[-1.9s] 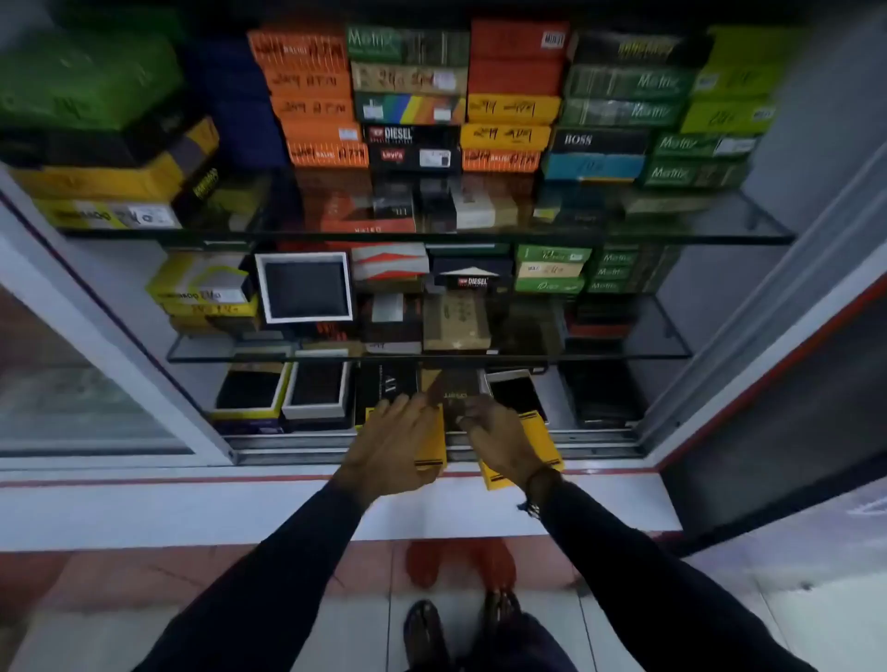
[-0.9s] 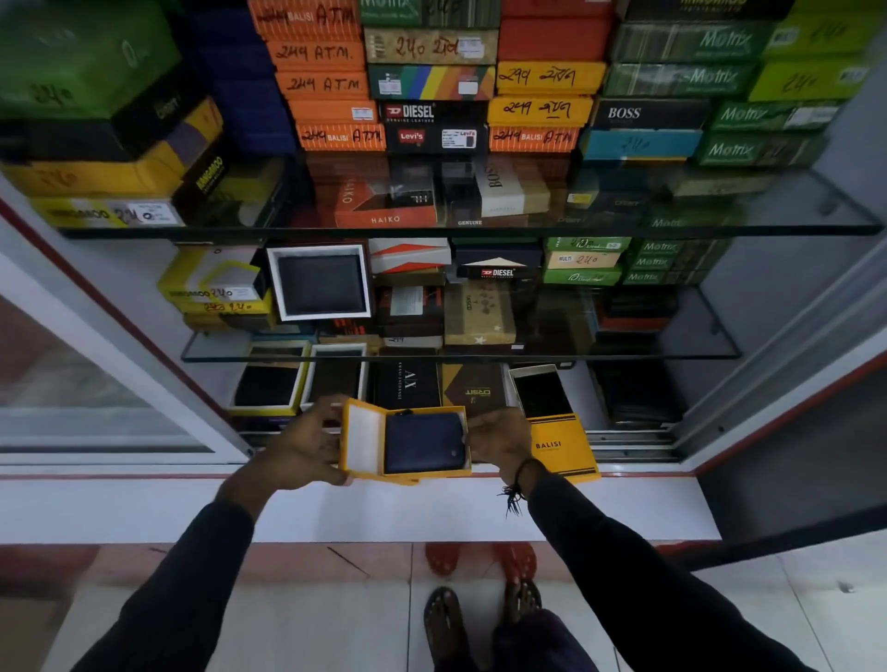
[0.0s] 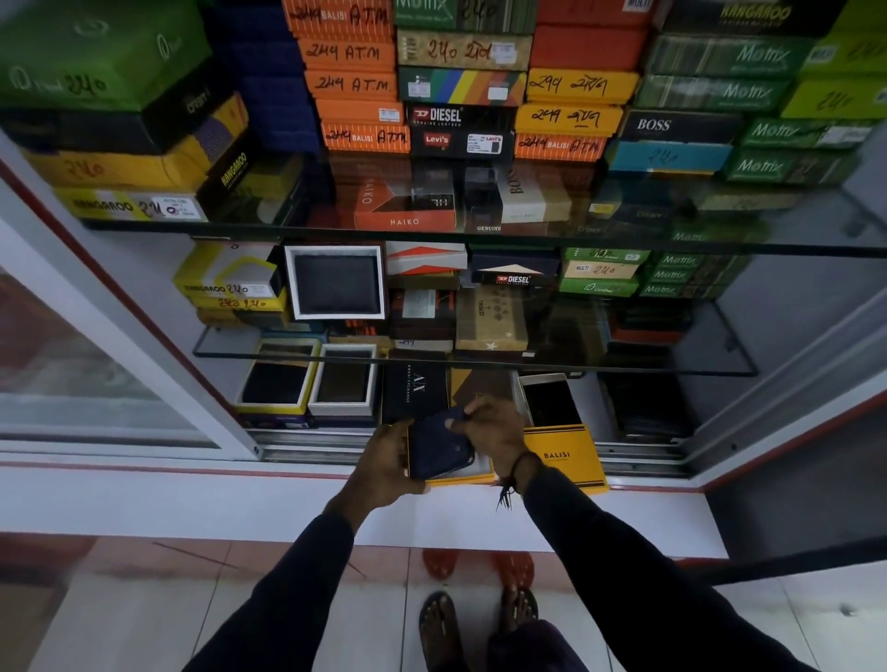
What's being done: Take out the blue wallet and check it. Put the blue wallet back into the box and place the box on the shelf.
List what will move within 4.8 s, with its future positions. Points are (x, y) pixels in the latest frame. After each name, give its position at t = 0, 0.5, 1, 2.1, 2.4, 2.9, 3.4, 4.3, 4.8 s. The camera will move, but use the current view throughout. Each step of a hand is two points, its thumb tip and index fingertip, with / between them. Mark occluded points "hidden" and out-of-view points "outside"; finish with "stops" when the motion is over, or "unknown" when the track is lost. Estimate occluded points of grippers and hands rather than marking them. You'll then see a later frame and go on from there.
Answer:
yellow wallet box: (452, 460) (476, 476) (476, 476) (476, 476) (476, 476) (476, 476) (476, 476) (455, 455) (491, 346)
blue zip wallet: (439, 445) (468, 423) (472, 437) (461, 422) (462, 441) (476, 447) (472, 441) (450, 452) (486, 348)
left hand: (432, 495)/(419, 429) (444, 442)/(452, 415) (440, 450)/(456, 420) (454, 488)/(438, 445) (444, 495)/(436, 441) (458, 496)/(445, 411) (454, 466)/(455, 455) (421, 443)/(417, 447) (441, 349)/(436, 332)
right hand: (446, 422)/(463, 413) (492, 414)/(471, 413) (481, 408)/(467, 412) (450, 458)/(441, 456) (515, 401)/(510, 392) (503, 413)/(481, 425) (508, 457)/(501, 432) (477, 449)/(483, 434) (520, 341)/(544, 324)

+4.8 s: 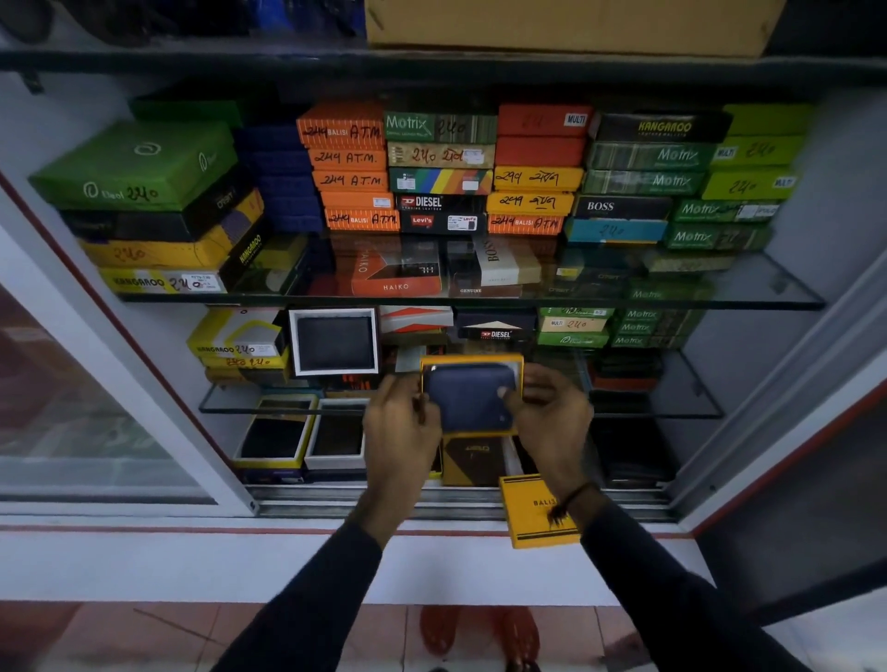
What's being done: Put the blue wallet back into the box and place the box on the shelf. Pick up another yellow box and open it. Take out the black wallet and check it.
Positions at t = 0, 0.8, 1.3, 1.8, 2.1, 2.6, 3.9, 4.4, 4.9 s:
yellow wallet box: (471, 395) (476, 336) stops
blue zip wallet: (470, 398) (475, 337) stops
yellow wallet box: (541, 509) (541, 509) (561, 492) (497, 498) (464, 508) (459, 510) (469, 510) stops
black zip wallet: hidden hidden hidden (491, 498) (460, 508) (457, 511) (453, 483) (438, 468) (453, 483)
left hand: (428, 399)/(424, 384) (507, 451)/(511, 442) (561, 543)/(555, 446) (453, 544)/(436, 461) (453, 552)/(430, 471) (447, 550)/(429, 476) (407, 487)/(423, 480) (405, 505)/(415, 500) (422, 504)/(441, 489)
right hand: (500, 391)/(522, 375) (580, 420)/(578, 423) (582, 500)/(578, 507) (529, 512)/(535, 511) (485, 513)/(497, 490) (462, 497)/(476, 495) (487, 479)/(483, 467) (409, 502)/(415, 514) (498, 460)/(504, 455)

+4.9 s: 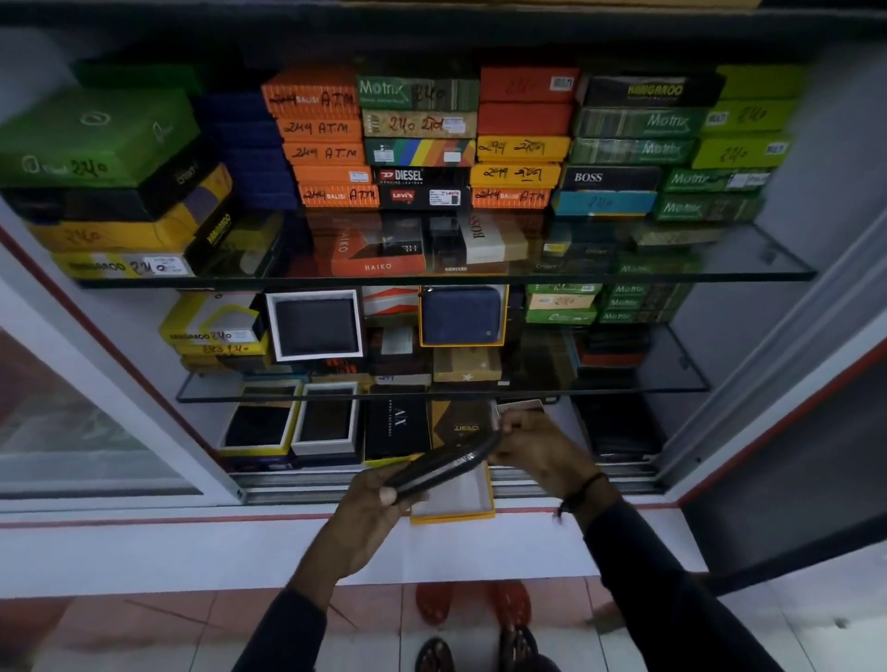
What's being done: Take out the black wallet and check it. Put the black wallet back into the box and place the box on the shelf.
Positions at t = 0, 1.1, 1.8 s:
yellow wallet box: (452, 493) (452, 493) (467, 476)
black zip wallet: (442, 466) (457, 475) (465, 474)
left hand: (410, 488)/(430, 472) (434, 491)/(429, 462) (440, 464)/(428, 462)
right hand: (487, 440)/(492, 435) (492, 481)/(487, 454) (489, 485)/(504, 477)

